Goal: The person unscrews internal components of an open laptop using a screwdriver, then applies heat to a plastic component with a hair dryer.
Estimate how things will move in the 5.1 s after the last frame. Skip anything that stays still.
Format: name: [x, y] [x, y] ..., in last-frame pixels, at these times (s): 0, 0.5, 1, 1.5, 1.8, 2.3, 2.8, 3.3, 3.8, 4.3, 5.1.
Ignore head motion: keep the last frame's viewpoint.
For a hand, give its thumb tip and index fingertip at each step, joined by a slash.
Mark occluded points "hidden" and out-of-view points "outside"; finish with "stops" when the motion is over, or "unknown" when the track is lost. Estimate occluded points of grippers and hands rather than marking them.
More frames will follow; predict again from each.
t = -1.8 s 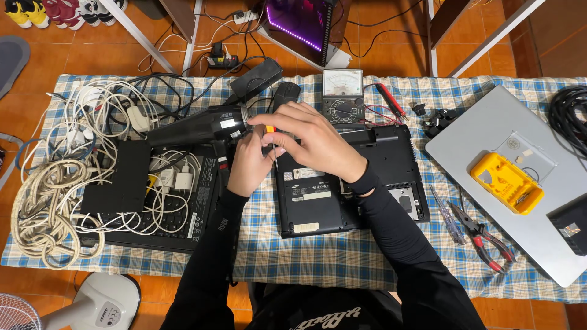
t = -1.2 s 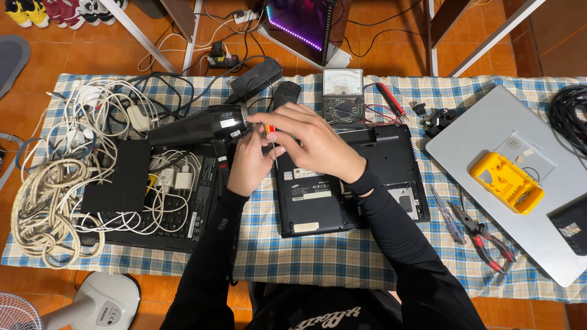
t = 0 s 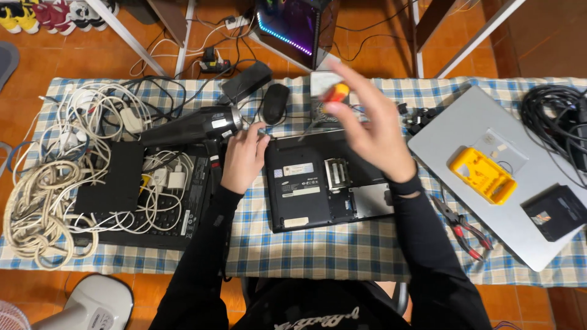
long screwdriver with red and yellow handle: [326, 107] [512, 130] [549, 140] [565, 146] [567, 152] [572, 164] [571, 166] [568, 169] [565, 169] [566, 168] [571, 168]
left hand: [268, 137]/[263, 125] [297, 205]/[281, 180] [302, 214]/[285, 190] [313, 232]/[294, 206] [318, 238]/[298, 206] [305, 248]/[282, 216] [294, 244]/[276, 219] [292, 246]/[282, 224] [289, 249]/[281, 229] [291, 225]/[277, 202] [316, 200]/[302, 175]
right hand: [332, 108]/[337, 68] [551, 132]/[556, 122] outside/[579, 156] outside outside outside/[586, 184] outside/[572, 186] outside/[570, 189] outside/[573, 190] outside/[572, 185] outside/[575, 184]

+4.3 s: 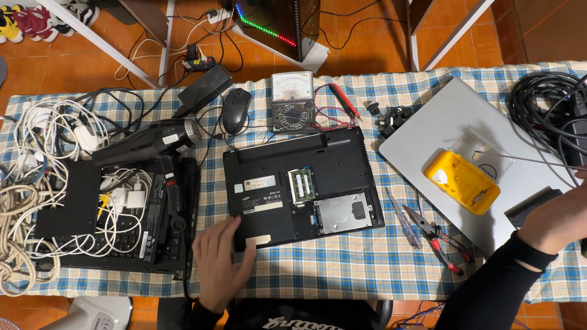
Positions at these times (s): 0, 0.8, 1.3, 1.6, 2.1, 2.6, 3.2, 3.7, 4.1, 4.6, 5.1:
long screwdriver with red and yellow handle: [562, 165] [566, 166] [564, 166] [563, 167] [559, 168] [557, 166] [558, 163] [553, 162] [552, 167] [549, 171] [546, 168]
left hand: [252, 242]/[236, 220] [274, 217]/[258, 191] [274, 218]/[258, 192] [274, 218]/[258, 194] [281, 222]/[262, 193] [268, 256]/[248, 229] [275, 298]/[245, 243] [265, 299]/[248, 247] [262, 297]/[246, 246] [256, 295]/[243, 249] [258, 295]/[248, 253]
right hand: outside/[568, 184] outside/[570, 184] outside/[569, 183] outside/[568, 183] outside/[569, 184] outside/[570, 183] outside/[569, 183] outside/[567, 181] outside/[567, 177] outside/[563, 186] [581, 200]/[563, 188]

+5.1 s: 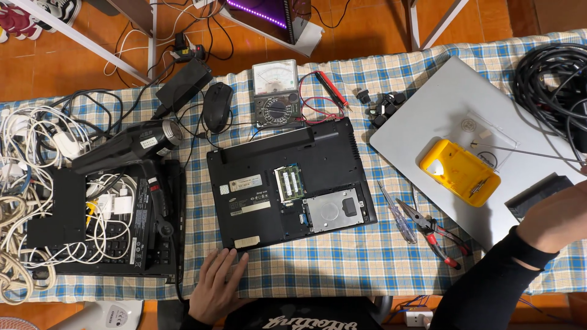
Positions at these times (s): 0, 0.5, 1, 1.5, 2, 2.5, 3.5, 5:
long screwdriver with red and yellow handle: [555, 157] [557, 157] outside [568, 147] [545, 148] [543, 158] [549, 152] [559, 151]
right hand: outside/[573, 177] outside/[586, 165] outside outside [585, 141]/outside [579, 176]/[546, 171] [582, 168]/[550, 164] outside/[558, 163]

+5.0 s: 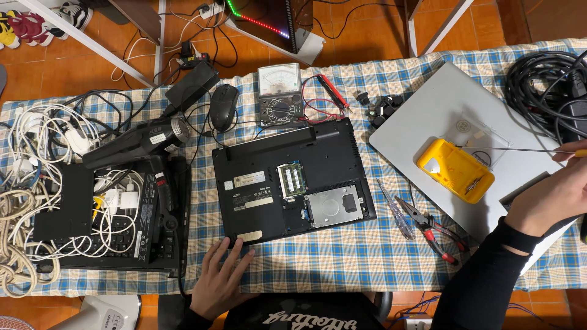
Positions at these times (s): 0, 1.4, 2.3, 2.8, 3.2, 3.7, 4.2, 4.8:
long screwdriver with red and yellow handle: [553, 151] [573, 141] [404, 162] [299, 193] [279, 199] [272, 203] [302, 194] [358, 175]
left hand: [260, 295]/[250, 253] [262, 254]/[240, 217] [246, 182]/[235, 161] [242, 174]/[235, 159] unknown
right hand: outside/[552, 163] outside [446, 154]/[448, 142] [312, 177]/[316, 169] [290, 183]/[296, 175] [281, 190]/[287, 179] [323, 182]/[327, 168] [388, 167]/[394, 158]

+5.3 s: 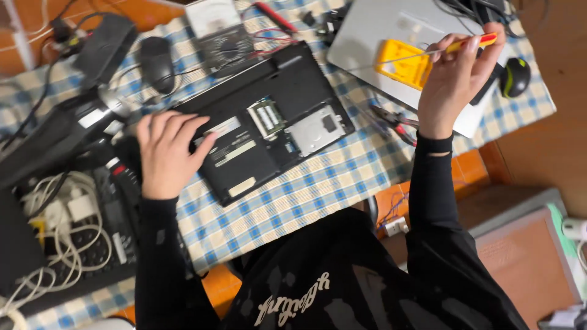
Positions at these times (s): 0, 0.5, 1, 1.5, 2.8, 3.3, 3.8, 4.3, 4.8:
long screwdriver with red and yellow handle: [429, 52] [470, 60] [479, 65] [482, 65] [440, 87] [325, 121] [300, 134] stops
left hand: [214, 133]/[204, 119] [216, 134]/[205, 121] [213, 135]/[202, 123] [214, 134]/[202, 120] [218, 144]/[194, 115] [224, 153]/[195, 114] stops
right hand: [474, 42]/[482, 29] [516, 56]/[526, 48] [523, 64]/[533, 57] [526, 64]/[535, 59] [469, 88]/[478, 76] [363, 111]/[369, 100] [331, 124]/[339, 109] stops

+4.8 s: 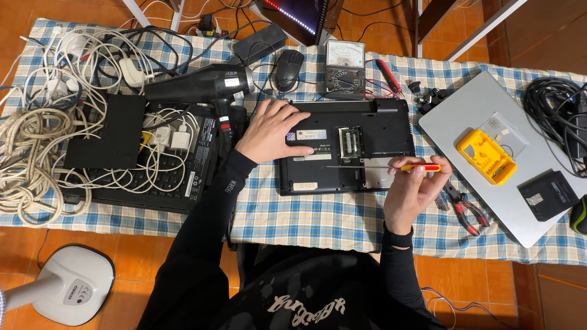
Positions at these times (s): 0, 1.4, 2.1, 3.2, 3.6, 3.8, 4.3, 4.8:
long screwdriver with red and yellow handle: [387, 167] [389, 166] [367, 172] [333, 183] [304, 192] [297, 198] hidden hidden
left hand: [311, 155]/[305, 116] [311, 154]/[305, 116] [305, 143]/[301, 118] [299, 130]/[298, 108] [301, 131]/[300, 109] [303, 133]/[306, 111] [305, 140]/[307, 115] [305, 144]/[306, 117]
right hand: [421, 169]/[429, 160] [424, 168]/[432, 159] [397, 168]/[403, 162] [352, 181]/[361, 172] [311, 196]/[308, 189] [294, 203]/[285, 190] [292, 206]/[284, 193] [290, 209]/[283, 198]

